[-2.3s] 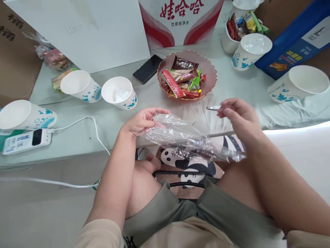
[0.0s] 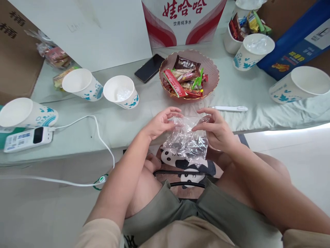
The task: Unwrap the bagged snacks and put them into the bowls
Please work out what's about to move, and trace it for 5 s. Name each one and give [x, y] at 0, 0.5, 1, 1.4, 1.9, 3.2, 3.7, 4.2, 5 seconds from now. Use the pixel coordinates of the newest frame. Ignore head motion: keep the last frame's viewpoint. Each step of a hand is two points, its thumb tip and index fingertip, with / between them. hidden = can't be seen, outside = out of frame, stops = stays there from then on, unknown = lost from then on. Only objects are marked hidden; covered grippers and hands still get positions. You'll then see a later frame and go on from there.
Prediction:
clear plastic wrap sheet: [187, 138] [185, 130] [192, 120] [188, 116] [185, 131] [130, 101] [121, 99] [128, 98] [128, 98]
left hand: [180, 125]/[180, 112] [181, 122]/[178, 104] [182, 121]/[182, 113] [176, 124]/[179, 118] [178, 123]/[176, 115] [88, 94]/[94, 102] [97, 92]/[99, 100] [100, 100]/[101, 104] [72, 105]/[75, 109]
right hand: [204, 127]/[194, 132] [194, 122]/[195, 122] [199, 118]/[209, 100] [197, 127]/[191, 119] [190, 125]/[192, 116] [118, 94]/[121, 94] [119, 99]/[119, 101] [172, 138]/[174, 143] [56, 80]/[45, 80]

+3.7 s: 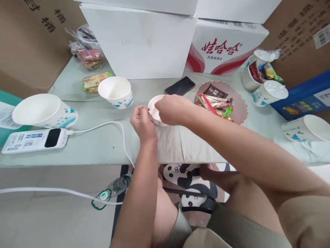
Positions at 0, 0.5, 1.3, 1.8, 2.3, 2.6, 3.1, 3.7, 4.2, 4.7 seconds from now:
clear plastic wrap sheet: [157, 112] [165, 111] stops
clear plastic wrap sheet: [95, 82] [95, 82] [95, 82] [93, 88] [83, 68] [68, 40] [207, 120] [219, 134] [222, 146] [222, 146]
bunch of green and yellow snack packets: [95, 82] [95, 82] [95, 82] [95, 88] [85, 68] [71, 40] [208, 123] [216, 134] [219, 145] [219, 145]
small blue snack packet: hidden hidden hidden [81, 13] [86, 35] [86, 35] [86, 35] hidden hidden hidden
left hand: [147, 105]/[147, 113] [150, 113]/[150, 117] [117, 112]/[118, 117] [107, 117]/[108, 123] [108, 116]/[108, 122] [106, 107]/[113, 115] [215, 122]/[200, 108] [229, 147]/[208, 123] [227, 150]/[210, 126] [224, 150]/[211, 128]
right hand: [164, 114]/[161, 116] [210, 161]/[211, 167] [106, 86]/[95, 84] [106, 96]/[104, 86] unknown

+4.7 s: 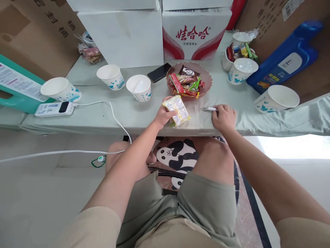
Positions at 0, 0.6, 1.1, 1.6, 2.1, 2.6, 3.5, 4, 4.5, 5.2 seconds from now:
bunch of green and yellow snack packets: [177, 110] [178, 112] [178, 112] [179, 113] [179, 114] [177, 109] [180, 112] [185, 108] [185, 109] [181, 109]
white utility knife: [214, 109] [215, 109] [218, 107] [190, 116] [189, 124] [215, 120] [217, 114] stops
left hand: [178, 112]/[171, 97] [180, 114]/[174, 101] [175, 108]/[172, 101] [175, 108]/[174, 101] [176, 107]/[174, 101] [175, 105]/[169, 98] [169, 106]/[168, 108] [153, 96]/[153, 104] [159, 102]/[158, 100] [165, 103]/[167, 103]
right hand: [214, 111]/[213, 109] [214, 111]/[213, 109] [217, 110]/[217, 106] [191, 119]/[188, 113] [190, 132]/[185, 123] [214, 126]/[210, 120] [195, 117]/[192, 110] [204, 113]/[202, 108] unknown

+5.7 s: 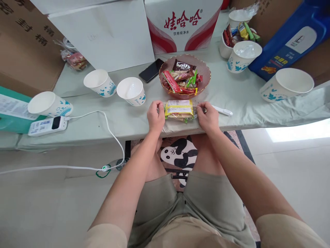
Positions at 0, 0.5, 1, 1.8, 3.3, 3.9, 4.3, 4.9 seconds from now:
clear plastic wrap sheet: [180, 110] [181, 110] [182, 108] [171, 107] [165, 111] [161, 111] [165, 110] [173, 104]
bunch of green and yellow snack packets: [179, 110] [178, 110] [180, 109] [175, 108] [177, 111] [176, 107] [184, 104] [217, 89]
left hand: [161, 103]/[163, 105] [160, 102]/[162, 105] [160, 102]/[162, 104] [158, 89]/[157, 94] [151, 100]/[151, 108] [156, 100]/[154, 107] [151, 99]/[149, 105] [146, 101]/[145, 103]
right hand: [197, 108]/[196, 108] [202, 101]/[202, 102] [196, 97]/[198, 93] [183, 114]/[180, 117] [183, 127]/[182, 129] [176, 118]/[175, 97] [185, 109]/[185, 97] [220, 92]/[210, 89]

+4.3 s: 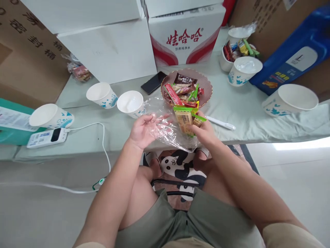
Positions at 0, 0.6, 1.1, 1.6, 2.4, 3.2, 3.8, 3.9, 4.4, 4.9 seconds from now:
clear plastic wrap sheet: [168, 125] [175, 120] [176, 113] [172, 119] [163, 134] [182, 120] [190, 120] stops
bunch of green and yellow snack packets: [187, 118] [221, 106] [243, 86] [207, 59] [189, 85] stops
left hand: [153, 116]/[152, 122] [149, 116]/[147, 118] [149, 114]/[147, 118] [149, 117]/[146, 121] [133, 115]/[137, 122] [156, 115]/[155, 116] [166, 124]/[159, 109] [163, 117]/[154, 108] [170, 124]/[156, 101] [168, 132]/[169, 122]
right hand: [188, 125]/[187, 111] [224, 110]/[213, 105] [250, 85]/[237, 81] [197, 78]/[204, 55] [186, 123]/[188, 122] [224, 99]/[216, 112] [234, 100]/[224, 112] [231, 99]/[222, 111] [235, 95]/[224, 108] [242, 94]/[230, 107]

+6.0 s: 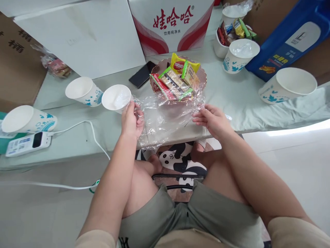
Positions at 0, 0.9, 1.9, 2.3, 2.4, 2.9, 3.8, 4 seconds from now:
clear plastic wrap sheet: [168, 118] [167, 131] [166, 138] [160, 142] [163, 146] [172, 148] [174, 141] [181, 130]
left hand: [135, 97]/[138, 107] [127, 96]/[134, 110] [126, 98]/[136, 109] [128, 99]/[139, 110] [130, 100]/[139, 111] [124, 102]/[129, 110] [130, 107]/[134, 111] [125, 105]/[128, 107]
right hand: [197, 106]/[199, 109] [206, 149]/[200, 146] [200, 140]/[202, 143] [183, 133]/[184, 123] [189, 124]/[192, 126] [235, 130]/[190, 128] [193, 133]/[193, 128] [209, 117]/[209, 116]

